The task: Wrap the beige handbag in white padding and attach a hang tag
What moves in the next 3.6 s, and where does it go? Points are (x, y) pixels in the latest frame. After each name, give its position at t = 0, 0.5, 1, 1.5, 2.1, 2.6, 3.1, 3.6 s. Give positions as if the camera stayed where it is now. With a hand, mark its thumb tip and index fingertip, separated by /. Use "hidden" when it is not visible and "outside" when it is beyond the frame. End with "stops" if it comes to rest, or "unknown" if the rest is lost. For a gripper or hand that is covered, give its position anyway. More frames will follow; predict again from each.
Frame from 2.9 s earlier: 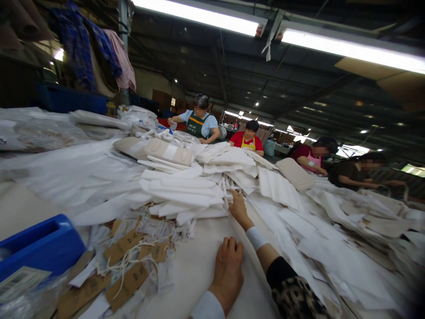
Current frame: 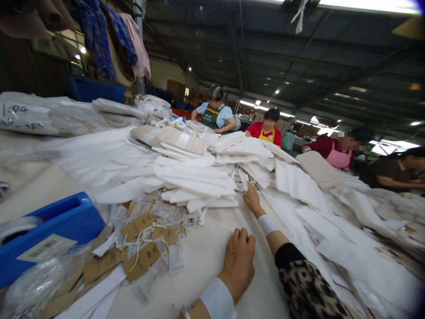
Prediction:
left hand: (243, 256)/(254, 247) (243, 256)/(254, 247) (243, 255)/(253, 248) (243, 255)/(254, 247) (243, 253)/(253, 249) (245, 245)/(254, 247) stops
right hand: (247, 192)/(248, 182) (254, 200)/(256, 191) (243, 182)/(250, 177) (251, 203)/(249, 191) (246, 192)/(240, 182) (242, 191)/(238, 184) (261, 196)/(261, 193) (263, 197)/(258, 193)

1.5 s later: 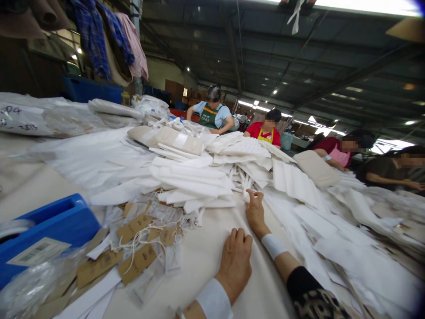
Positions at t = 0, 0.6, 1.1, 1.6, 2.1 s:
left hand: (240, 255)/(251, 247) (240, 254)/(251, 249) (243, 245)/(251, 247) stops
right hand: (249, 203)/(247, 192) (243, 192)/(238, 182) (239, 191)/(236, 184) (259, 195)/(259, 193) (261, 197)/(255, 193)

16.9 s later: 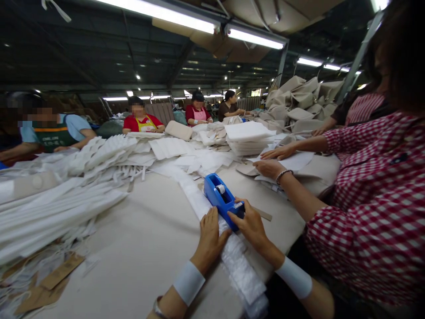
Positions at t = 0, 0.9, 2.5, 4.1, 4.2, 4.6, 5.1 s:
stack of long translucent plastic sleeves: (218, 232) (218, 232) (218, 232) (218, 232) (218, 232) (218, 232) (202, 230)
left hand: (228, 230)/(218, 208) (227, 227)/(219, 209) (217, 224)/(218, 214) (218, 221)/(219, 213) (219, 222)/(220, 214) (201, 216)/(203, 207) (210, 221)/(201, 204)
right hand: (229, 212)/(234, 202) (250, 197)/(244, 195) (179, 181)/(182, 176) unknown

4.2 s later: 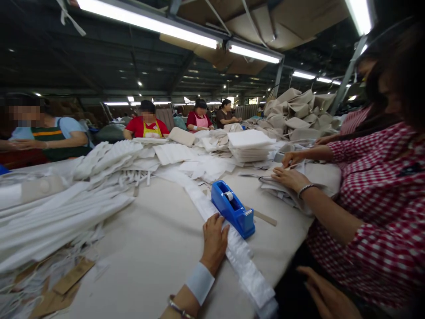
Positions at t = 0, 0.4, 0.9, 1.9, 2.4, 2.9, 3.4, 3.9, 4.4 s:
stack of long translucent plastic sleeves: (229, 239) (229, 239) (209, 235) (209, 229) (208, 217) stops
left hand: (226, 227)/(227, 219) (209, 220)/(210, 212) (217, 225)/(208, 209) (209, 231)/(206, 213) (209, 233)/(208, 215) stops
right hand: (308, 288)/(296, 276) (246, 251)/(242, 234) (219, 283)/(214, 246) (229, 235)/(224, 237) (198, 184)/(201, 183) (204, 182)/(205, 179) (206, 179)/(207, 177) (206, 187)/(208, 184) (210, 183)/(210, 179)

